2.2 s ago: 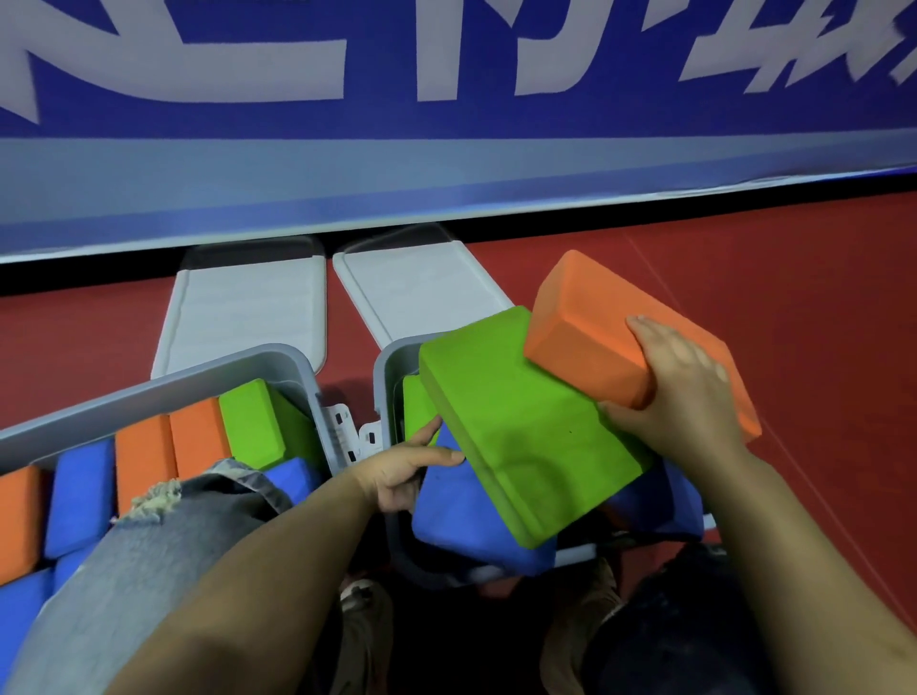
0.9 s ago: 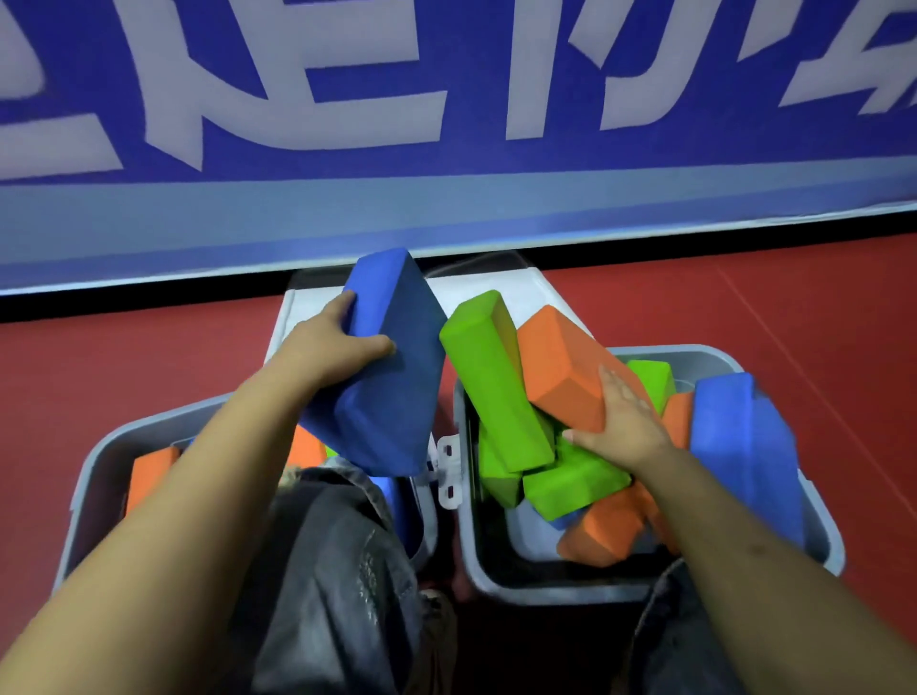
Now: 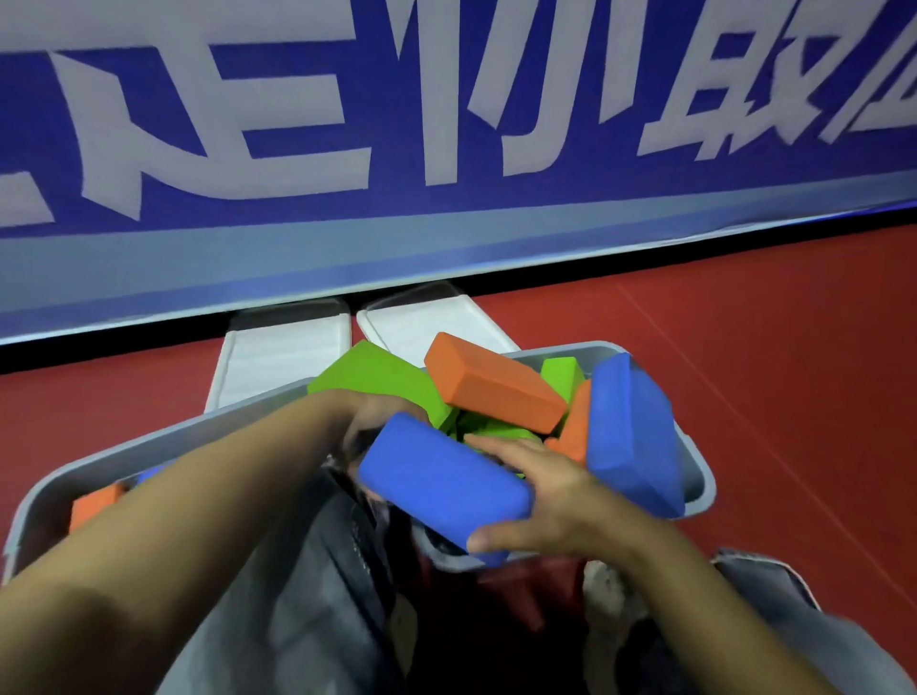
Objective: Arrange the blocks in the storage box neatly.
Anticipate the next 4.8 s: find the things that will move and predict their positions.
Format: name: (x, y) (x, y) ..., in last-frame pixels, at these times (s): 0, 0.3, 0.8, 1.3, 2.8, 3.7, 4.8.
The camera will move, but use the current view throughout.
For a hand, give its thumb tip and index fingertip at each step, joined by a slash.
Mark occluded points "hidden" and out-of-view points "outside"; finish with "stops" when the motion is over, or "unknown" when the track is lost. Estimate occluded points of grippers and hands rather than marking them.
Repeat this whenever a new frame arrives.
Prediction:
blue foam block: (446, 484) (493, 441) (475, 429) (457, 443) (476, 444) (463, 446) (458, 483)
chipped green foam block: (504, 433) (504, 433) (504, 433) (504, 433) (510, 448) (515, 425) (530, 449)
left hand: (423, 452)/(407, 473) (445, 411)/(450, 437) (423, 404)/(430, 436) (471, 402)/(453, 436) (489, 428)/(459, 401) (469, 406)/(441, 404) (474, 476)/(453, 414)
right hand: (467, 546)/(462, 437) (512, 464)/(522, 383) (483, 438)/(524, 396) (433, 483)/(486, 414) (490, 450)/(488, 465) (510, 429)/(552, 447) (528, 413)/(558, 425)

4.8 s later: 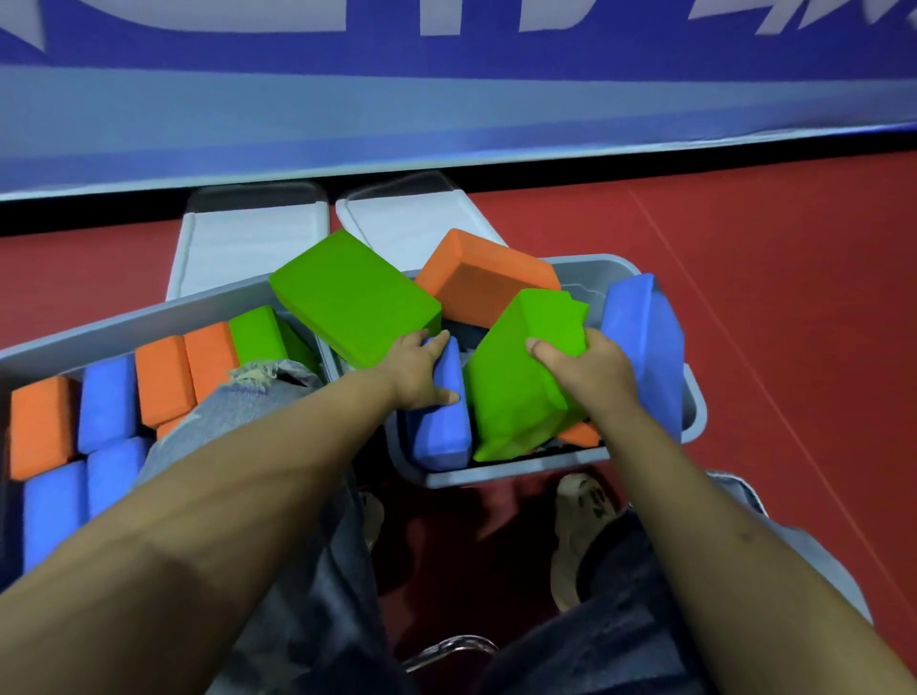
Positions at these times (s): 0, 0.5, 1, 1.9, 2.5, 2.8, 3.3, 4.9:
blue foam block: (438, 408) (444, 409) (444, 405) (436, 417) (457, 421) (458, 411) stops
chipped green foam block: (523, 373) (507, 364) (554, 315) (577, 334) (598, 310) (595, 304) (603, 297) (663, 259)
left hand: (457, 396)/(438, 327) (455, 397)/(447, 330) (449, 422)/(444, 333) (430, 441)/(432, 352) (466, 413)/(452, 358) (485, 260)/(464, 215) (476, 308)/(444, 258) (521, 237)/(479, 221)
right hand: (525, 333)/(556, 347) (489, 337)/(540, 336) (548, 296)/(591, 296) (567, 316)/(607, 314) (590, 285)/(616, 305) (579, 280)/(603, 294) (584, 282)/(613, 288) (656, 252)/(685, 247)

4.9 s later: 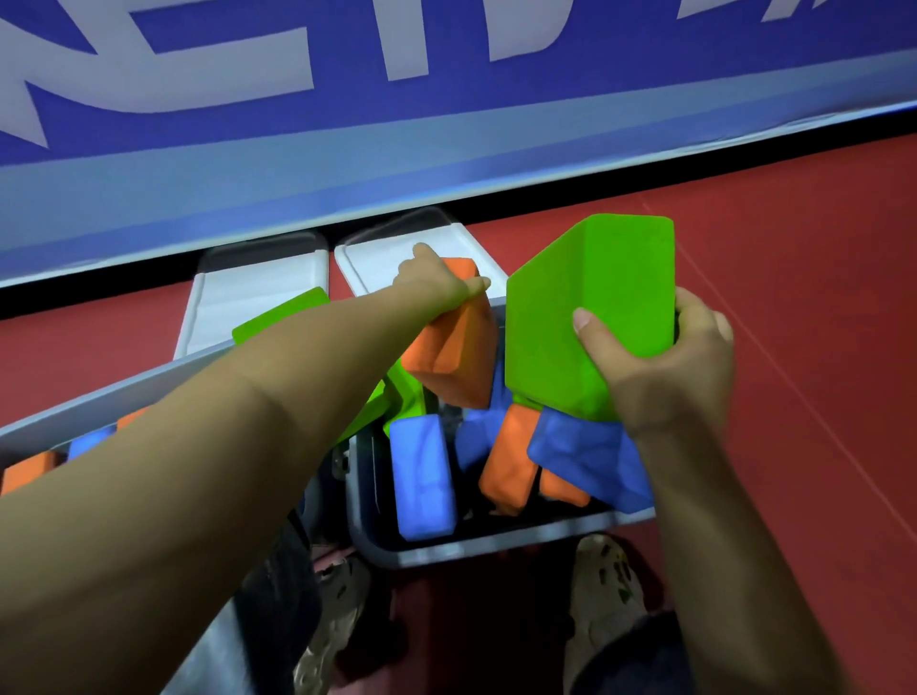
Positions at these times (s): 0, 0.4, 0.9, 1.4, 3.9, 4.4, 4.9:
orange foam block: (454, 337) (447, 361) (453, 359) (446, 351) (450, 360) stops
chipped green foam block: (590, 315) (582, 318) (566, 322) (584, 315) (595, 281) (592, 261) (567, 290)
blue foam block: (483, 423) (483, 423) (483, 423) (483, 423) (493, 388) (495, 372) (492, 381)
left hand: (476, 281)/(433, 267) (490, 325)/(432, 297) (479, 305)/(421, 299) (465, 363)/(448, 312) (521, 394)/(492, 385) (508, 409)/(477, 365) (509, 424)/(479, 366)
right hand: (582, 307)/(636, 290) (570, 312)/(632, 290) (564, 318)/(609, 311) (586, 313)/(632, 299) (590, 321)/(631, 269) (577, 307)/(638, 242) (556, 298)/(626, 263)

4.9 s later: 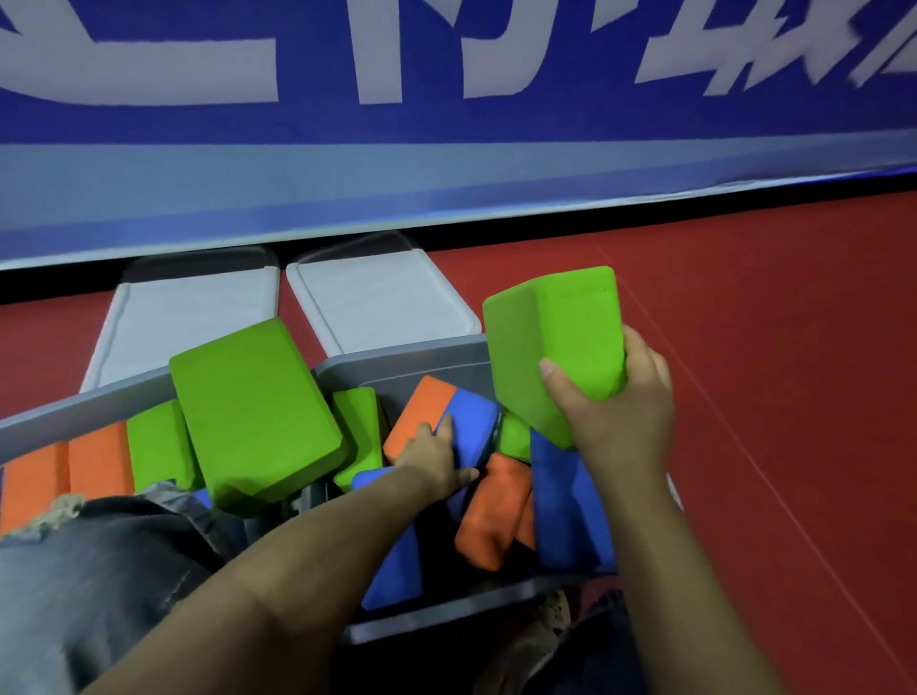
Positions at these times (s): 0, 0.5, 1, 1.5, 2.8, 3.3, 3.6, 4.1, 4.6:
orange foam block: (418, 413) (424, 424) (424, 414) (399, 412) stops
blue foam block: (391, 552) (391, 552) (391, 552) (391, 552) (391, 552) (391, 552) (391, 552) (391, 552) (421, 529)
chipped green foam block: (555, 351) (517, 320) (530, 327) (523, 331) (541, 324) (566, 325) (564, 328) (547, 326) (519, 339)
blue foam block: (467, 434) (469, 429) (469, 429) (469, 429) (470, 429) (474, 434) (464, 399) (473, 407) (438, 420)
left hand: (477, 474)/(446, 409) (432, 399)/(424, 362) (444, 425)/(416, 390) (420, 391)/(386, 353) (491, 457)/(471, 408) (484, 445)/(470, 409) (474, 383)/(445, 353) (470, 416)/(461, 377) (446, 469)/(451, 450)
right hand: (547, 362)/(610, 326) (505, 355)/(547, 315) (514, 367)/(557, 319) (510, 370)/(558, 318) (546, 343)/(596, 307) (562, 342)/(609, 311) (562, 342)/(606, 313) (546, 342)/(589, 310) (519, 353)/(567, 314)

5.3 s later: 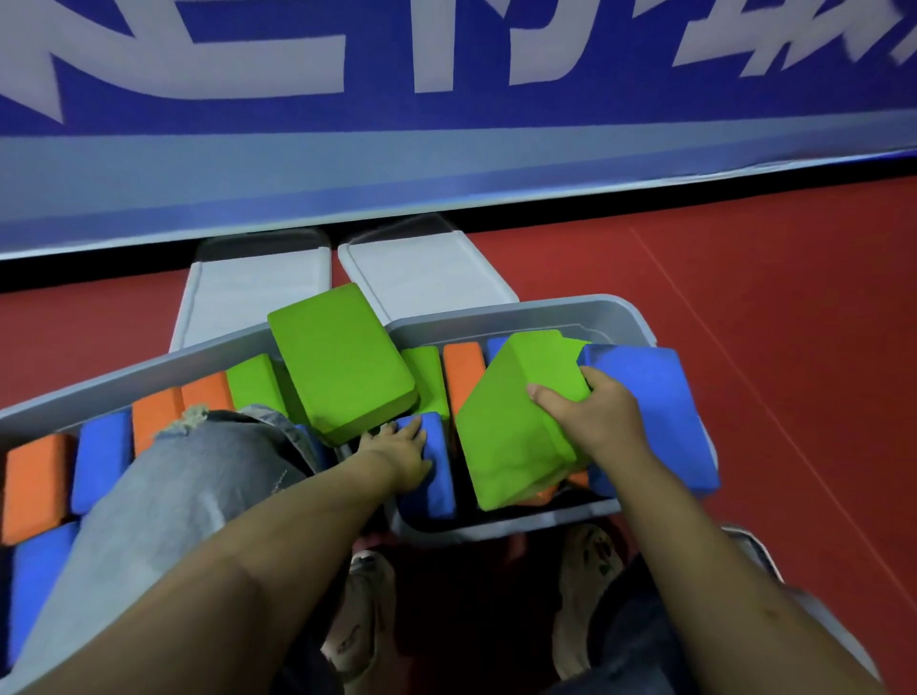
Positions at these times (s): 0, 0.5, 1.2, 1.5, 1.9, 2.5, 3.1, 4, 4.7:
blue foam block: (427, 466) (430, 461) (421, 455) (426, 446) stops
chipped green foam block: (519, 418) (490, 443) (477, 458) (487, 466) stops
orange foam block: (542, 494) (542, 494) (542, 494) (542, 494) (554, 453) (548, 451) (541, 442) (520, 411) (523, 455)
left hand: (430, 460)/(423, 426) (439, 458)/(430, 425) (463, 456)/(469, 424) (470, 483)/(477, 432) (477, 483)/(483, 432) (472, 446)/(468, 433) (460, 462)/(460, 437) (465, 482)/(462, 448) (458, 488)/(455, 438)
right hand: (531, 387)/(554, 394) (471, 435)/(511, 420) (477, 454)/(485, 431) (493, 450)/(514, 434) (528, 465)/(570, 449) (521, 464)/(573, 430) (510, 451)/(546, 412) (504, 417)/(524, 363) (532, 482)/(528, 431)

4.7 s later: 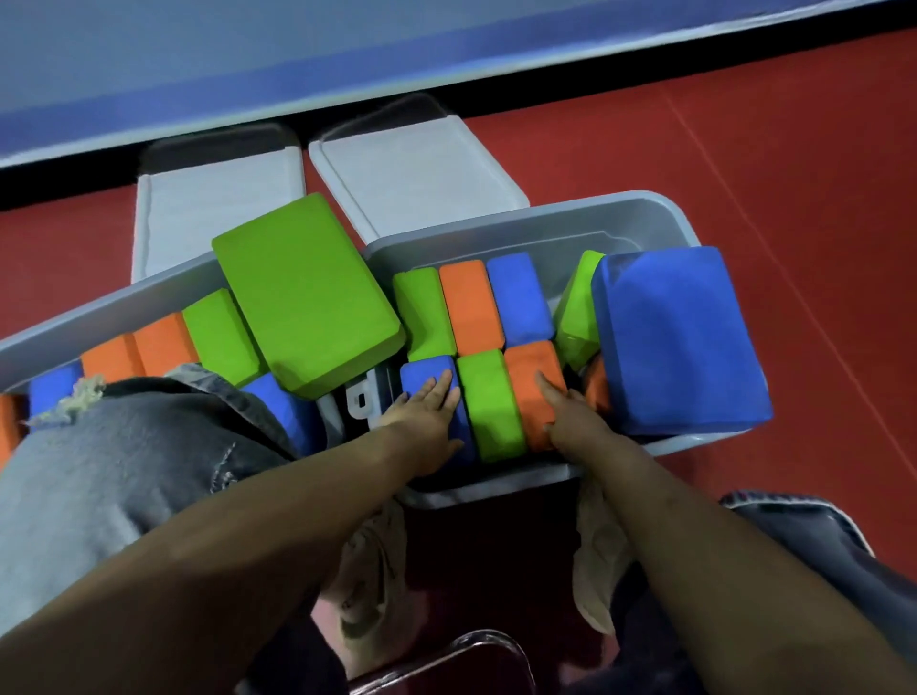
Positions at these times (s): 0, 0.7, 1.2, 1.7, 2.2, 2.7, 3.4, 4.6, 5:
blue foam block: (434, 401) (442, 436) (517, 418) (517, 418) (517, 418) (517, 418) (517, 418) hidden hidden
blue foam block: (678, 340) (678, 340) (678, 345) (657, 327) (500, 315) (547, 271) stops
orange foam block: (536, 393) (551, 403) stops
orange foam block: (596, 384) (596, 384) (596, 384) (596, 384) (596, 384) (630, 372) (631, 367) (617, 319) (605, 286)
green foam block: (579, 308) (579, 308) (579, 308) (579, 308) (579, 308) (612, 301) (580, 282) (569, 269) (569, 269)
left hand: (462, 438)/(457, 380) (461, 432)/(432, 451) (627, 332)/(604, 352) (625, 339)/(616, 344) (455, 349)/(439, 342) (601, 304)/(603, 264) (605, 280)/(601, 223) (665, 267)/(610, 254) (634, 246)/(585, 230)
right hand: (547, 426)/(542, 368) (577, 375)/(586, 332) (754, 388)/(787, 369) (700, 328)/(698, 345) (591, 328)/(592, 316) (618, 364)/(623, 349) (653, 310)/(655, 295) (730, 294)/(723, 292) (718, 291)/(712, 286)

